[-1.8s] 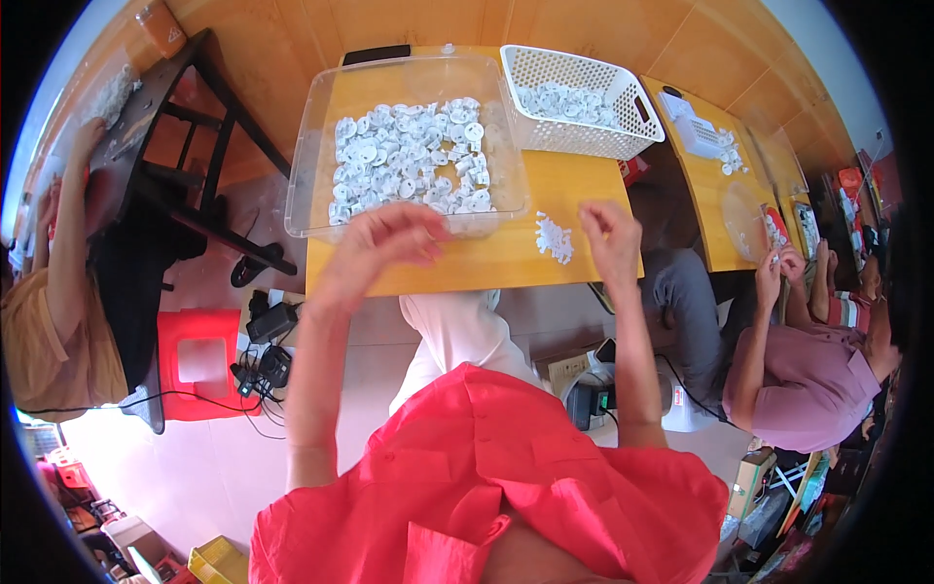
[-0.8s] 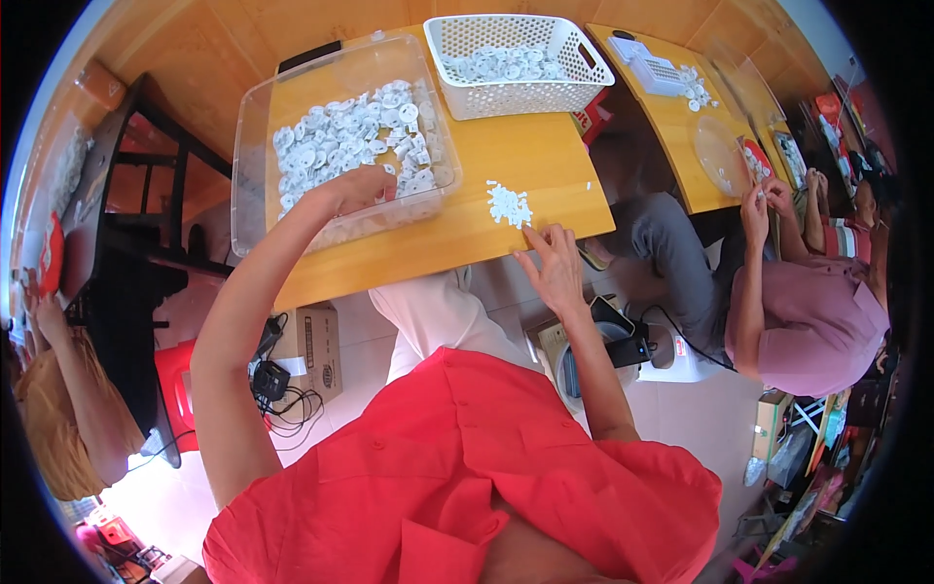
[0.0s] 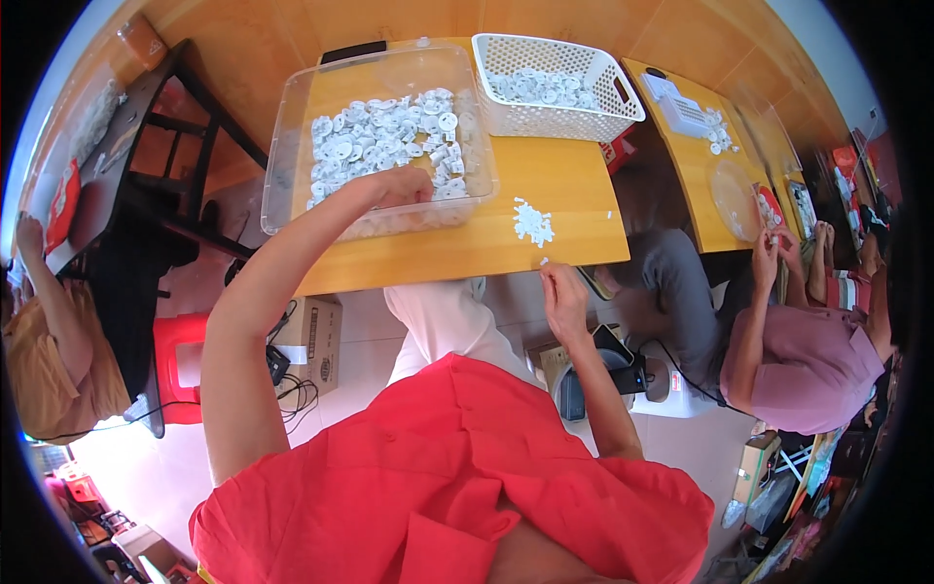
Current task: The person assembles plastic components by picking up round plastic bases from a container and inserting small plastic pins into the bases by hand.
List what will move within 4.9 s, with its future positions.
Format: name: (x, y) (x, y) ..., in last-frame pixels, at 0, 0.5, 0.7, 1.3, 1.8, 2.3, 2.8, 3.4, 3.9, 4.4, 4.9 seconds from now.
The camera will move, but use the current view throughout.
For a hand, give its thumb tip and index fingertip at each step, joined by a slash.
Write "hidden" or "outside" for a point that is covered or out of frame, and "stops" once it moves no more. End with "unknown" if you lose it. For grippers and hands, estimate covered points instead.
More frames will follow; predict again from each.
round white plastic base: hidden hidden (405, 212) (451, 282) (462, 291) (465, 287) (470, 291) (474, 293) (471, 282) hidden hidden
left hand: (413, 216)/(418, 206) (389, 153)/(390, 148) (386, 203)/(396, 190) (434, 271)/(446, 263) (452, 279)/(460, 274) (448, 277)/(460, 270) (454, 281)/(465, 276) (458, 282)/(469, 280) (455, 273)/(463, 267) (507, 47)/(499, 42) (421, 210)/(424, 198)
right hand: (546, 277)/(546, 271) (530, 278)/(531, 274) (515, 277)/(515, 270) (473, 289)/(467, 281) (480, 291)/(479, 282) (481, 297)/(486, 285) (486, 295)/(490, 291) (491, 297)/(497, 292) (503, 284)/(505, 273) (592, 237)/(595, 229) (592, 239)/(593, 232)

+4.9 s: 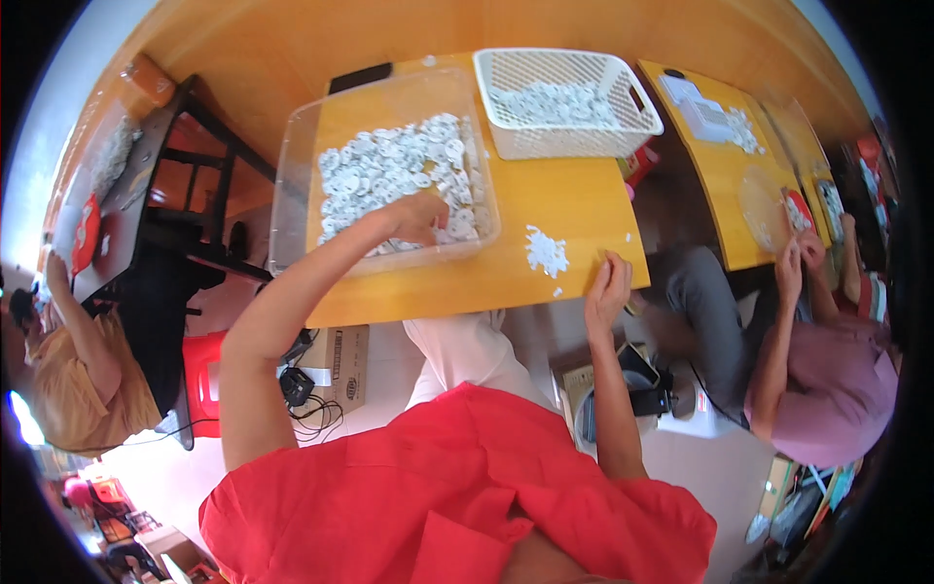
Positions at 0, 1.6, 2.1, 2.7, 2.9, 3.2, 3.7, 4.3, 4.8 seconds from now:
small white plastic pin: (558, 292) (467, 338) hidden hidden hidden hidden hidden hidden hidden
left hand: (431, 239)/(434, 226) (453, 339)/(459, 318) (464, 343)/(470, 322) unknown
right hand: (608, 263)/(609, 254) (483, 344)/(480, 337) (489, 339)/(484, 332) (493, 340)/(496, 336) (489, 340)/(494, 339) (497, 326)/(499, 317) (586, 263)/(581, 268) (584, 264)/(581, 268) (575, 271)/(574, 270)

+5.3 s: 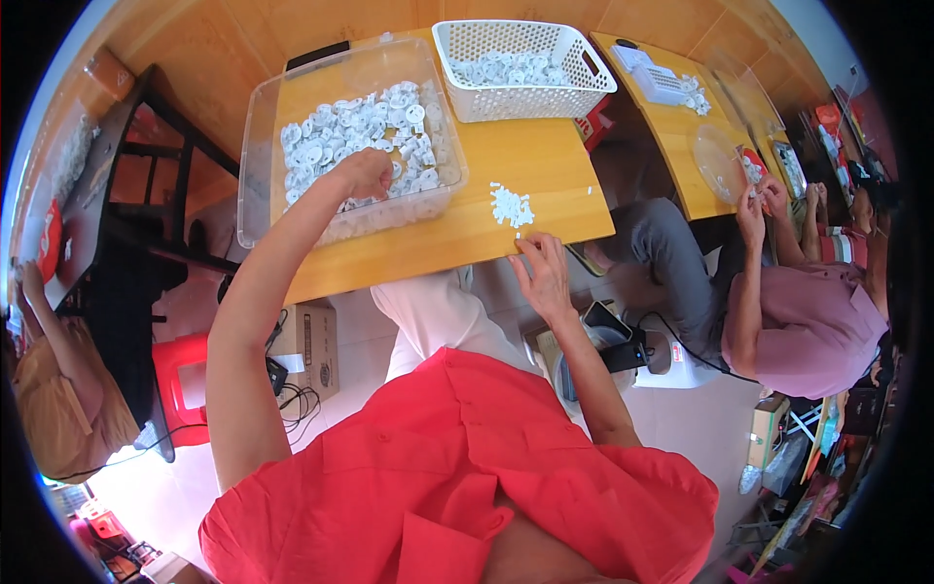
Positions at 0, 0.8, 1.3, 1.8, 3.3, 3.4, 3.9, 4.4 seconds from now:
round white plastic base: hidden hidden (398, 193) (445, 274) (458, 283) stops
left hand: (377, 200)/(378, 188) (377, 184)/(376, 178) (387, 199)/(387, 174) (428, 274)/(446, 258) (450, 278)/(462, 270) (450, 277)/(462, 270) (452, 278)/(463, 272) (442, 268)/(461, 272)
right hand: (516, 259)/(523, 238) (520, 264)/(520, 258) (505, 260)/(510, 253) (468, 279)/(471, 271) (475, 282)/(477, 279) (476, 282)/(478, 279) (474, 285)/(477, 279) (479, 293)/(474, 275)

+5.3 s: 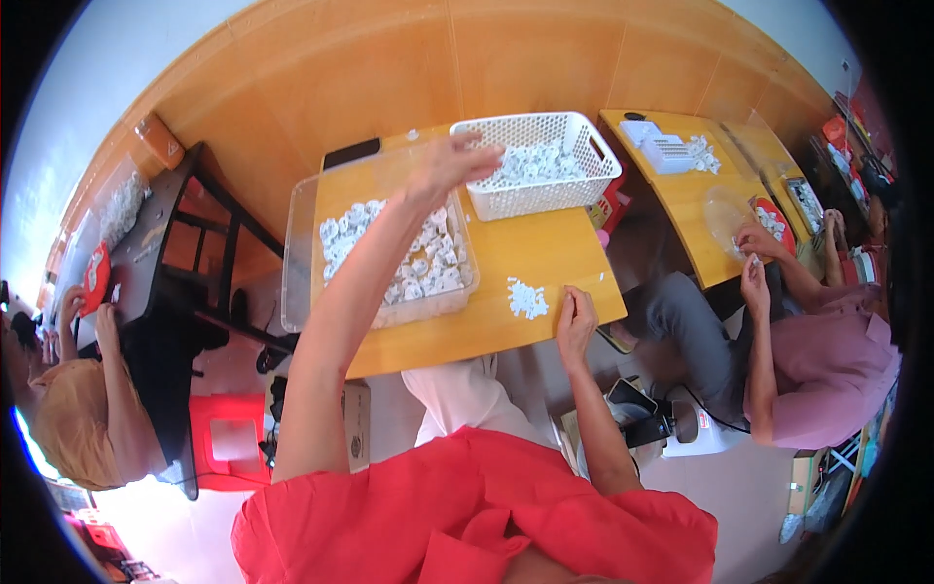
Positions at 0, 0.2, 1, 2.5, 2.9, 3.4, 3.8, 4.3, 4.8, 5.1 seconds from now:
round white plastic base: hidden hidden hidden (454, 358) (461, 363) (466, 365) (468, 363) (472, 365) (472, 370) (473, 376)
small white plastic pin: hidden hidden hidden hidden (504, 344) (470, 363) hidden hidden hidden hidden
left hand: (497, 150)/(485, 142) (469, 174)/(465, 168) (418, 254)/(420, 247) (443, 360)/(450, 349) (449, 367)/(457, 352) (458, 375)/(457, 354) (461, 375)/(460, 355) (466, 376)/(464, 356) (469, 386)/(464, 361) (470, 389)/(466, 362)
right hand: (572, 295)/(570, 288) (573, 291)/(571, 285) (570, 294)/(568, 289) (520, 346)/(521, 331) (509, 346)/(510, 342) (477, 364)/(477, 359) (477, 367)/(479, 361) (488, 369)/(490, 362) (488, 371)/(491, 368) (486, 374)/(489, 370)

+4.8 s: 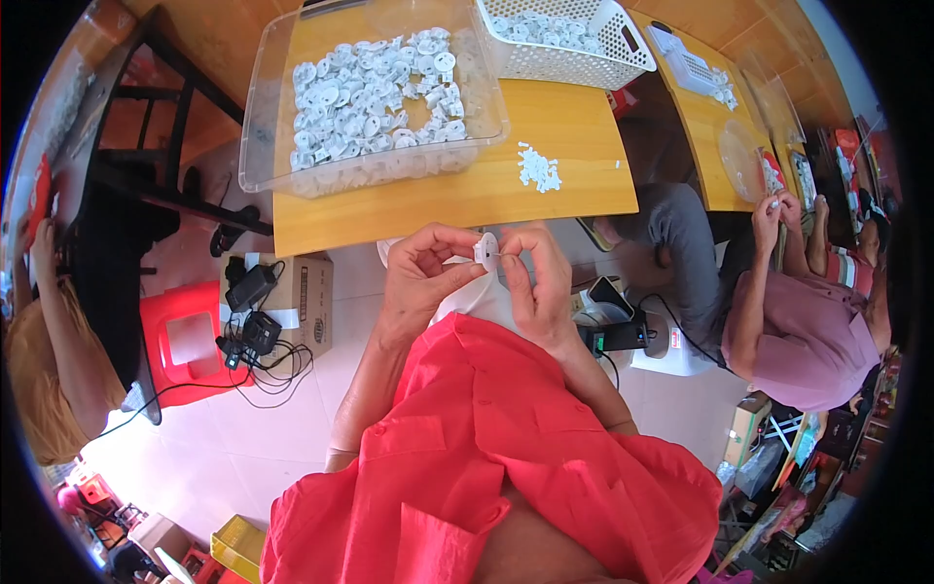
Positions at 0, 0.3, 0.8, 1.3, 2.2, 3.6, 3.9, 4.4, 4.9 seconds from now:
round white plastic base: hidden hidden hidden hidden hidden (422, 219) (426, 239) (424, 249) (432, 252)
left hand: (480, 271)/(476, 239) (482, 275)/(481, 240) (484, 261)/(483, 237) (487, 253)/(487, 229) (464, 18)/(455, 16) (412, 227)/(421, 197) (418, 249)/(426, 220) (416, 258)/(422, 229) (422, 260)/(430, 233)
right hand: (508, 254)/(513, 251) (506, 258)/(512, 254) (505, 269)/(512, 245) (505, 257)/(513, 239) (589, 170)/(590, 165) (567, 210)/(572, 197) (567, 214)/(579, 197) (546, 224)/(547, 207) (564, 183)/(564, 183)

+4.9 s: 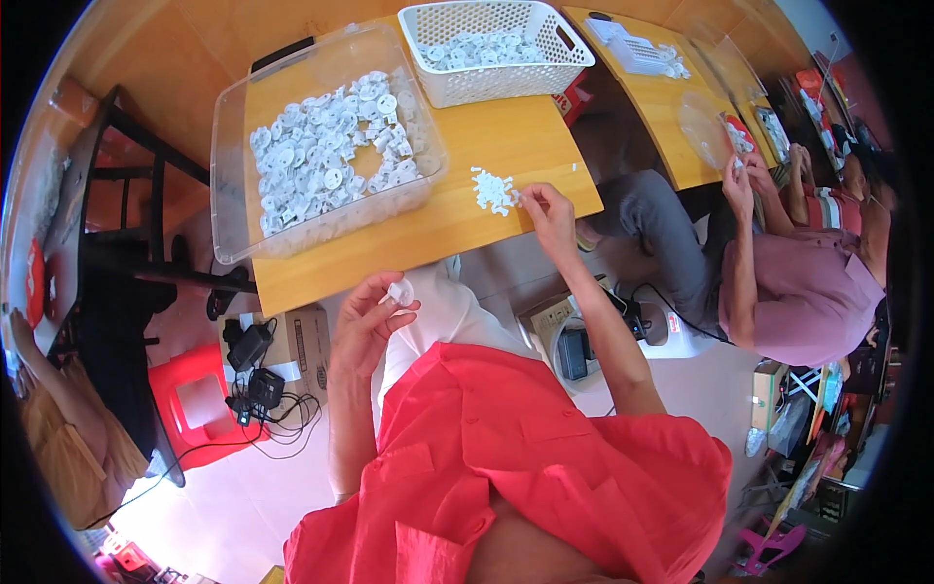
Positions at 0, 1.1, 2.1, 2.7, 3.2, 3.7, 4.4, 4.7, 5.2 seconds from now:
round white plastic base: (401, 292) (421, 293) (427, 286) (428, 292) (436, 294) (440, 284) hidden hidden hidden
small white plastic pin: (517, 191) (516, 171) (432, 285) hidden hidden hidden hidden hidden hidden
left hand: (394, 301)/(397, 275) (412, 303)/(418, 277) (406, 286)/(421, 268) (425, 300)/(424, 275) (431, 300)/(432, 277) (431, 289)/(434, 268) (441, 13)/(431, 2) (358, 100)/(356, 104) (363, 112)/(354, 111)
right hand: (523, 198)/(523, 198) (518, 173)/(519, 172) (444, 283)/(443, 276) (445, 289)/(444, 284) (454, 290)/(458, 286) (461, 277)/(466, 271) (564, 170)/(562, 168) stops

